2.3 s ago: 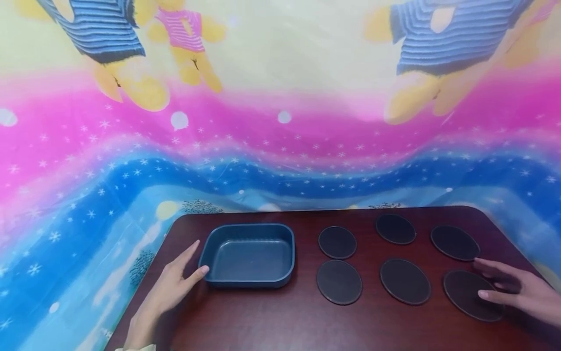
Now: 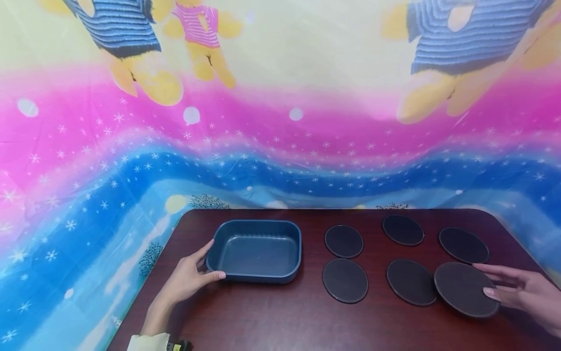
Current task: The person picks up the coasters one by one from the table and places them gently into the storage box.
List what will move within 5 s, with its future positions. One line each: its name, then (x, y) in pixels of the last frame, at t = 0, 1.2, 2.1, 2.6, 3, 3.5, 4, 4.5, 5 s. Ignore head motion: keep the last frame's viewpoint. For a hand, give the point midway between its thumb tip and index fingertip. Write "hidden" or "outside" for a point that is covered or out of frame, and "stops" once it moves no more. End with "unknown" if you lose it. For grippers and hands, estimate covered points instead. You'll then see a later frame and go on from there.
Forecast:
dark round coaster: (466, 290) (418, 255) (403, 247) (385, 248) (371, 247) (357, 244) (343, 242) (329, 242) (316, 240)
right hand: (476, 275) (434, 247) (419, 241) (400, 239) (387, 237) (374, 237) (359, 234) (344, 233) (331, 232)

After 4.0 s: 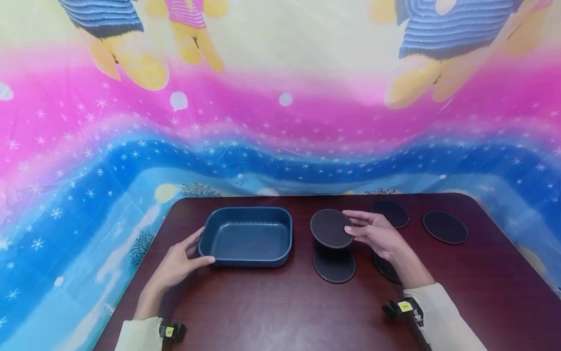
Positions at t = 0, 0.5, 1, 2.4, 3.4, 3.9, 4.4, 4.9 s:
dark round coaster: (332, 228) (319, 228) (306, 226) (274, 229) (264, 231) (262, 233) (262, 235) (265, 243)
right hand: (348, 220) (333, 219) (321, 218) (288, 219) (277, 220) stops

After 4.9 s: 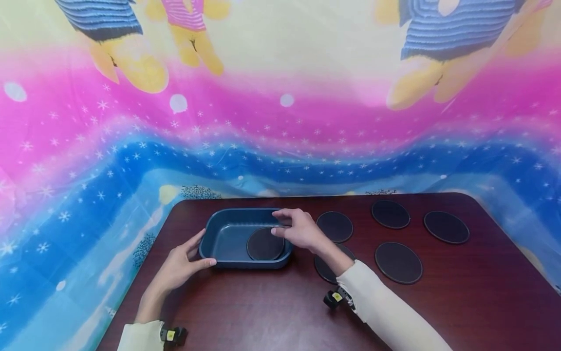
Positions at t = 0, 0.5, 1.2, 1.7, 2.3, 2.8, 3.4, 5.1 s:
right hand: (274, 223) (307, 216) (368, 214) (411, 215) (445, 215) (456, 208) (454, 220) unknown

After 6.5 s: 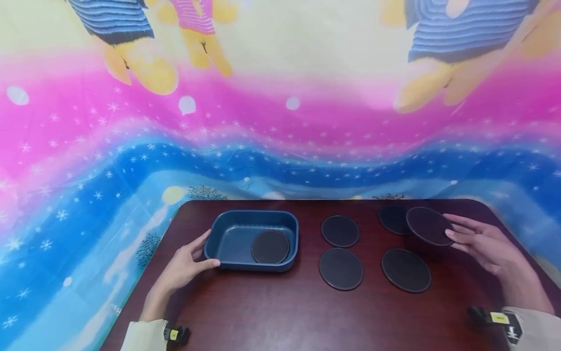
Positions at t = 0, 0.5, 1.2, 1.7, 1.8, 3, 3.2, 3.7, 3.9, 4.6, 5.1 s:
dark round coaster: (430, 226) (416, 227) (398, 224) (380, 225) (377, 225) (338, 236) (333, 237) (316, 236) (312, 236) (292, 234) (282, 233)
right hand: (449, 225) (434, 224) (416, 221) (396, 219) (394, 219) (353, 229) (349, 229) (332, 228) (327, 227) (308, 225) (297, 225)

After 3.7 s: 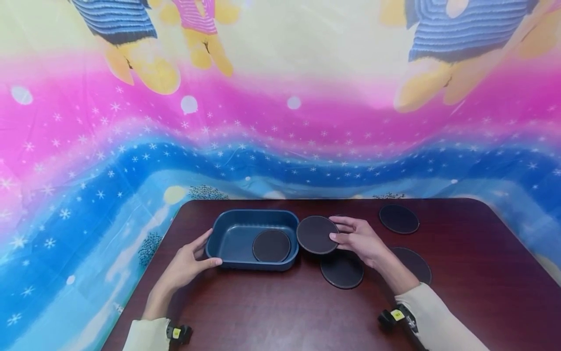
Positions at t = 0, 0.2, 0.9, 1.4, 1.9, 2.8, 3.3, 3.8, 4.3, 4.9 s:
dark round coaster: (317, 235) (313, 235) (293, 232) (283, 232) (277, 232) (270, 236) (270, 238) (273, 246) stops
right hand: (333, 227) (328, 226) (309, 224) (298, 224) (290, 223) (282, 226) (280, 228) (284, 222) (314, 222) (360, 227)

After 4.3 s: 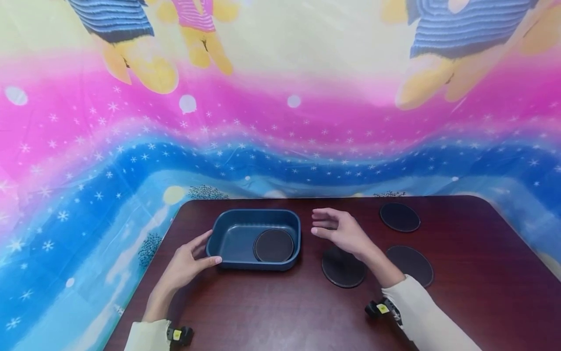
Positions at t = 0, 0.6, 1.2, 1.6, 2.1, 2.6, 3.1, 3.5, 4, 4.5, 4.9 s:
dark round coaster: (409, 267) (409, 267) (409, 267) (409, 267) (409, 267) (410, 267) (413, 267) (404, 258) (397, 251) (394, 248) (389, 245)
right hand: (315, 222) (361, 226) (405, 235) (419, 242) (416, 255) (415, 262) (422, 256) (418, 247) (410, 241) (407, 238) (404, 235)

